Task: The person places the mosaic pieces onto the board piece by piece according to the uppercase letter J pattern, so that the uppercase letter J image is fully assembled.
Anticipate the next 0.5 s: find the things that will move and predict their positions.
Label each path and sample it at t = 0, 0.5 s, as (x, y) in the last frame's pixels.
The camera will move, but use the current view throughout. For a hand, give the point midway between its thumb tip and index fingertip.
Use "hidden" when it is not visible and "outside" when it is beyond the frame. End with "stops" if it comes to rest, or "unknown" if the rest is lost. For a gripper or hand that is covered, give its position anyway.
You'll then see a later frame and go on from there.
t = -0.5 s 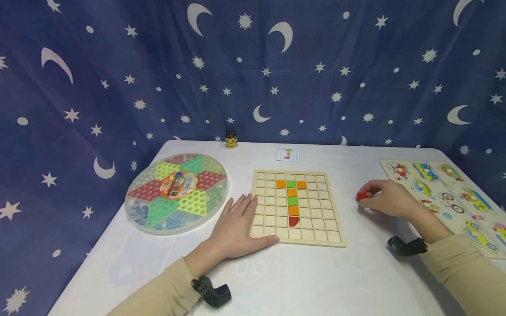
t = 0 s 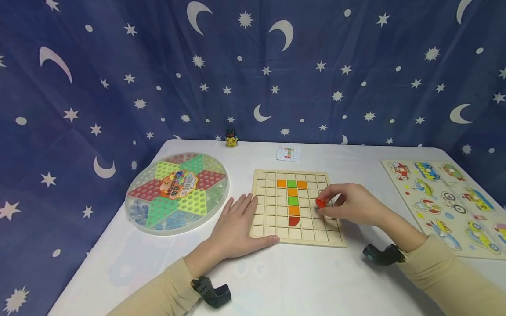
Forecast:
red mosaic piece: (320, 203) (287, 219)
right hand: (318, 208) (283, 223)

